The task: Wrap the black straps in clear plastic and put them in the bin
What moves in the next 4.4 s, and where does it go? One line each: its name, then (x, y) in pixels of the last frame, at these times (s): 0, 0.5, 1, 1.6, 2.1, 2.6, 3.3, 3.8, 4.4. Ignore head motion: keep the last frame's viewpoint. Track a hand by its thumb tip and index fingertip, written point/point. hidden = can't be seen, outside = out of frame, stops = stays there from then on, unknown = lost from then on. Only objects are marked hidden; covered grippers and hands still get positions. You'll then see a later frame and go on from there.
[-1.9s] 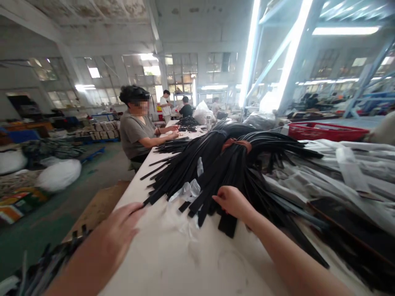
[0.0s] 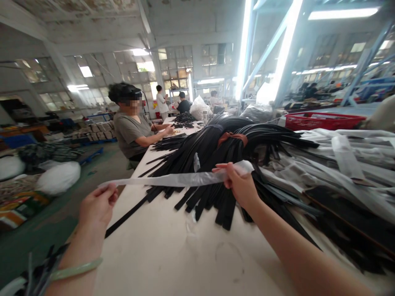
clear plastic sleeve: (176, 179) (107, 239) (156, 262) (158, 259) (158, 260) (160, 265) (157, 267) (170, 262) (170, 247)
black strap: hidden hidden hidden (217, 174) (216, 173) (215, 176) (213, 184) (203, 208) (202, 207)
left hand: (121, 186)/(117, 187) (122, 187)/(115, 184) (183, 218)/(178, 206) (185, 219)/(183, 203) (185, 218)/(184, 202) (191, 224)/(188, 203) (193, 225)/(189, 206) (193, 216)/(189, 202) (190, 212)/(185, 197)
right hand: (225, 168)/(216, 174) (198, 208)/(188, 197) (200, 205)/(197, 200) (195, 203)/(189, 203) (194, 203)/(189, 205) (199, 209)/(184, 198) (206, 202)/(212, 205) (200, 203)/(202, 205) (208, 205)/(209, 207)

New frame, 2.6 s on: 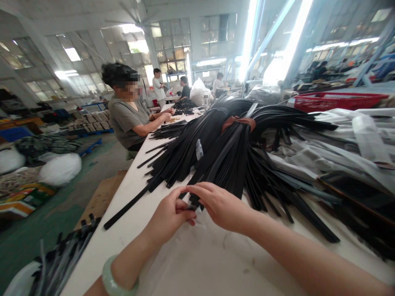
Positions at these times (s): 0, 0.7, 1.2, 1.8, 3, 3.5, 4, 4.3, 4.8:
clear plastic sleeve: (164, 255) (161, 257) (175, 251) (175, 237) (163, 277) (180, 251) (189, 246) (184, 253) (184, 253)
black strap: (221, 163) (218, 172) (208, 197) (207, 196) (206, 200) (202, 203) (203, 201) (195, 216) (197, 222)
left hand: (196, 214)/(192, 192) (198, 215)/(193, 195) (198, 207)/(193, 190) (195, 202)/(187, 186) (193, 231)/(183, 240) (198, 214)/(197, 229) (198, 219)/(194, 229) (194, 216)/(190, 226) (197, 216)/(194, 228)
right hand: (204, 198)/(187, 187) (211, 190)/(217, 194) (205, 191)/(207, 194) (213, 194)/(214, 195) (213, 179)/(218, 185) (207, 179)/(208, 182) (207, 177)/(209, 184) (204, 182)/(210, 195) (207, 175)/(208, 180)

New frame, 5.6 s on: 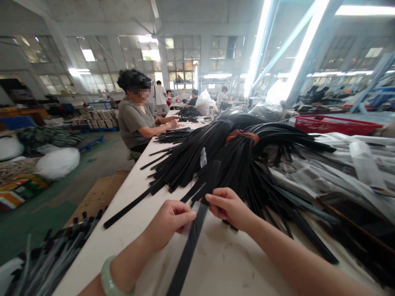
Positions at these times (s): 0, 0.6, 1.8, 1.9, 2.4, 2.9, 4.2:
clear plastic sleeve: (186, 255) (187, 254) outside hidden hidden hidden hidden
black strap: (191, 243) (187, 254) outside hidden hidden hidden hidden
clear plastic sleeve: hidden hidden (197, 230) (197, 230) (202, 237) (196, 240) (113, 240)
left hand: (198, 216)/(194, 226) (195, 207)/(195, 223) outside (98, 209)/(97, 199) (199, 225)/(203, 230) (185, 236)/(207, 237) (151, 189)/(146, 195)
right hand: (207, 195)/(215, 210) (202, 199)/(210, 213) (211, 189)/(213, 197) (211, 188)/(213, 197) (210, 211)/(197, 200) (205, 222)/(192, 205) (201, 213)/(194, 195)

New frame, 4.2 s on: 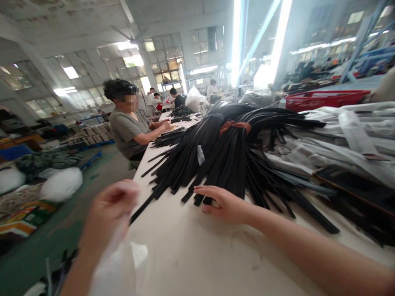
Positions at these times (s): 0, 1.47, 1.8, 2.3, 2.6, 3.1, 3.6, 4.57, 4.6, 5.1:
clear plastic sleeve: (118, 251) (186, 244) (187, 243) (196, 247) (193, 240) (199, 248) (186, 246) (179, 257) (179, 256) (182, 259)
black strap: hidden (225, 169) (225, 168) (229, 169) (219, 175) (207, 188) (211, 188) (211, 192) (213, 192) (212, 197)
left hand: (147, 197)/(145, 202) (186, 203)/(185, 207) (187, 202)/(187, 207) (202, 215)/(201, 224) (202, 213)/(196, 221) (210, 224)/(205, 223) (205, 213)/(202, 230) (205, 212)/(203, 226) (205, 212)/(203, 226) (209, 219)/(205, 235)
right hand: (203, 209)/(194, 193) (206, 199)/(211, 209) (208, 200)/(208, 206) (206, 208)/(205, 210) (214, 168)/(216, 183) (198, 209)/(203, 219) (200, 203)/(196, 209) (200, 197)/(191, 204) (200, 198)/(191, 206) (211, 177)/(204, 186)

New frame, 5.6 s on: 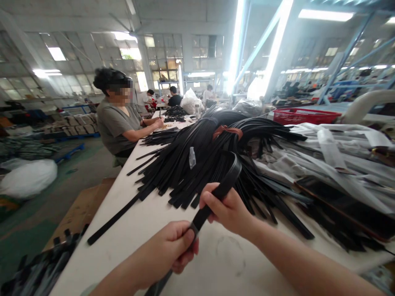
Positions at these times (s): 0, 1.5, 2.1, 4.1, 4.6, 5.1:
clear plastic sleeve: (162, 281) (180, 283) (182, 281) outside hidden hidden
black strap: (204, 214) (204, 207) (204, 213) outside hidden hidden
left hand: (201, 230)/(194, 251) (117, 263)/(127, 249) (202, 220)/(201, 244) outside unknown

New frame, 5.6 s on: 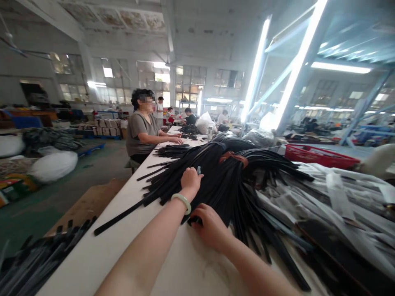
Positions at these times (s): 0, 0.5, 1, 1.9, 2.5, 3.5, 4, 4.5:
clear plastic sleeve: (199, 171) hidden hidden (163, 268) (158, 271) (158, 271) (162, 272) (160, 275)
black strap: hidden hidden hidden hidden (230, 190) (212, 185) (212, 186) (210, 188)
right hand: (195, 224)/(190, 220) (193, 226)/(190, 215) (196, 222)/(191, 217) (188, 221)/(186, 215) (221, 206)/(229, 213) (200, 199)/(204, 200) (199, 201)/(202, 201) (198, 204)/(201, 205)

